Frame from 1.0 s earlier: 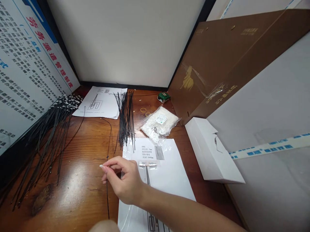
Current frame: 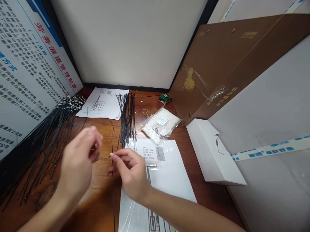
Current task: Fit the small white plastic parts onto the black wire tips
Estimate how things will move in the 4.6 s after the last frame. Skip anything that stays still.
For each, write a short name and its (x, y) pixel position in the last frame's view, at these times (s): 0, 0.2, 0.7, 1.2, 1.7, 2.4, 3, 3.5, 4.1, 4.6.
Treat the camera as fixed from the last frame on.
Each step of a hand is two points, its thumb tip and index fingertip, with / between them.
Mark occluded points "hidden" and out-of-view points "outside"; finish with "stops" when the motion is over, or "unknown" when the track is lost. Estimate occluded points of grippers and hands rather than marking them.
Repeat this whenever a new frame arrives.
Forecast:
small white plastic connector: (111, 155) (114, 150) (99, 173) (88, 197) (81, 219) (127, 137) stops
single black wire: (113, 184) (115, 181) (104, 163) (104, 167) (106, 167) (106, 177) (110, 174) stops
left hand: (92, 140)/(98, 152) (117, 136)/(115, 152) (113, 122)/(115, 124) (114, 117)/(118, 121) (120, 117)/(123, 121) (126, 135)/(128, 141) (127, 136)/(126, 138) (127, 136)/(124, 138) (128, 137)/(126, 139) (129, 139)/(128, 141)
right hand: (112, 156)/(112, 159) (115, 151)/(115, 154) (98, 174)/(100, 177) (94, 199)/(91, 204) (86, 222)/(81, 226) (128, 136)/(129, 138) (127, 139)/(128, 141) (126, 140)/(127, 144) (128, 137)/(129, 146) (128, 139)/(129, 145)

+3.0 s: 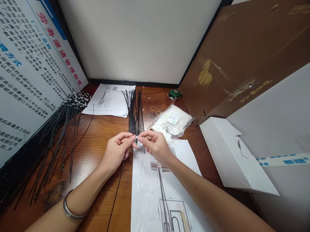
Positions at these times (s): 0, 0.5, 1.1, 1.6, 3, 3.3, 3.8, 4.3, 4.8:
small white plastic connector: (137, 137) (136, 138) (137, 138) (137, 138) (141, 135) (140, 136) (140, 136) (146, 135) (145, 134)
single black wire: (120, 177) (120, 179) (120, 180) (120, 180) (119, 185) (118, 186) (120, 185) (123, 185) (118, 185)
left hand: (137, 136)/(135, 137) (137, 135)/(133, 137) (139, 137)/(135, 138) (140, 138)/(137, 140) (142, 142)/(142, 150) (142, 142)/(141, 150) (141, 140)/(140, 148) (141, 140)/(143, 151) (140, 138)/(141, 147)
right hand: (137, 138)/(138, 140) (136, 139)/(137, 143) (138, 136)/(138, 146) (139, 139)/(139, 145) (144, 133)/(141, 137) (142, 134)/(139, 138) (143, 134)/(140, 137) (148, 134)/(146, 139) (148, 134)/(143, 138)

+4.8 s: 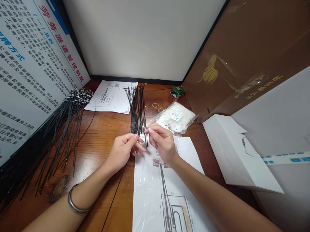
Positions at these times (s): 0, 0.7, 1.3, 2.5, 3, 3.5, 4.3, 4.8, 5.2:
small white plastic connector: (148, 130) (145, 128) (145, 128) (150, 125) (150, 126) (150, 125) (143, 131) (142, 136) (143, 135)
single black wire: (121, 179) (124, 179) (124, 179) (124, 180) (123, 179) (122, 179) (122, 179) (114, 181) (113, 183)
right hand: (151, 130)/(146, 134) (147, 129)/(141, 129) (147, 128)/(141, 130) (150, 126)/(144, 126) (151, 126)/(145, 129) (150, 125)/(144, 128) (146, 131)/(140, 134) (145, 134)/(144, 139) (145, 134)/(146, 140)

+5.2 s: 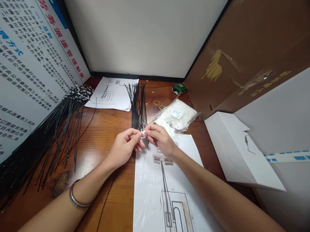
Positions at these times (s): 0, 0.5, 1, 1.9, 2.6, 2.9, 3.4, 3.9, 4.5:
small white plastic connector: (143, 132) (144, 135) (144, 137) (143, 136) (143, 136) (144, 137) stops
single black wire: (113, 179) (111, 181) (107, 183) (107, 183) (107, 183) (107, 184) (106, 184) stops
right hand: (146, 130)/(147, 137) (145, 134)/(149, 140) (145, 136)/(149, 143) (143, 136)/(147, 144) (145, 135)/(146, 143) (144, 136)/(147, 143) (144, 137)/(147, 145) stops

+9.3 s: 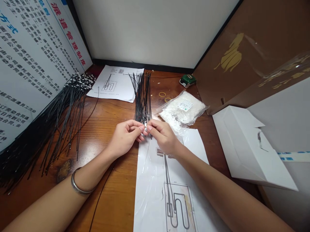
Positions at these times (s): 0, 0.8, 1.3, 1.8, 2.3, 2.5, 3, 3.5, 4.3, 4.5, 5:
single black wire: (108, 177) (105, 177) (100, 181) (104, 178) (104, 178) (102, 180) (102, 180) (101, 181) (101, 183) (101, 183) (106, 179)
left hand: (149, 127)/(146, 129) (148, 129)/(145, 132) (147, 130)/(145, 132) (149, 129)/(146, 131) (148, 130)/(146, 132) (148, 131)/(145, 132) (148, 132)/(147, 134) (148, 133)/(146, 135) (147, 132)/(146, 135) (147, 130)/(146, 133) (148, 129)/(146, 131)
right hand: (147, 126)/(148, 135) (147, 128)/(149, 137) (147, 129)/(150, 138) (148, 126)/(148, 135) (147, 128)/(149, 137) (147, 130)/(150, 138) (148, 131)/(151, 138) (147, 131)/(151, 140) (147, 131)/(151, 140) (147, 130)/(152, 138) (147, 128)/(152, 137)

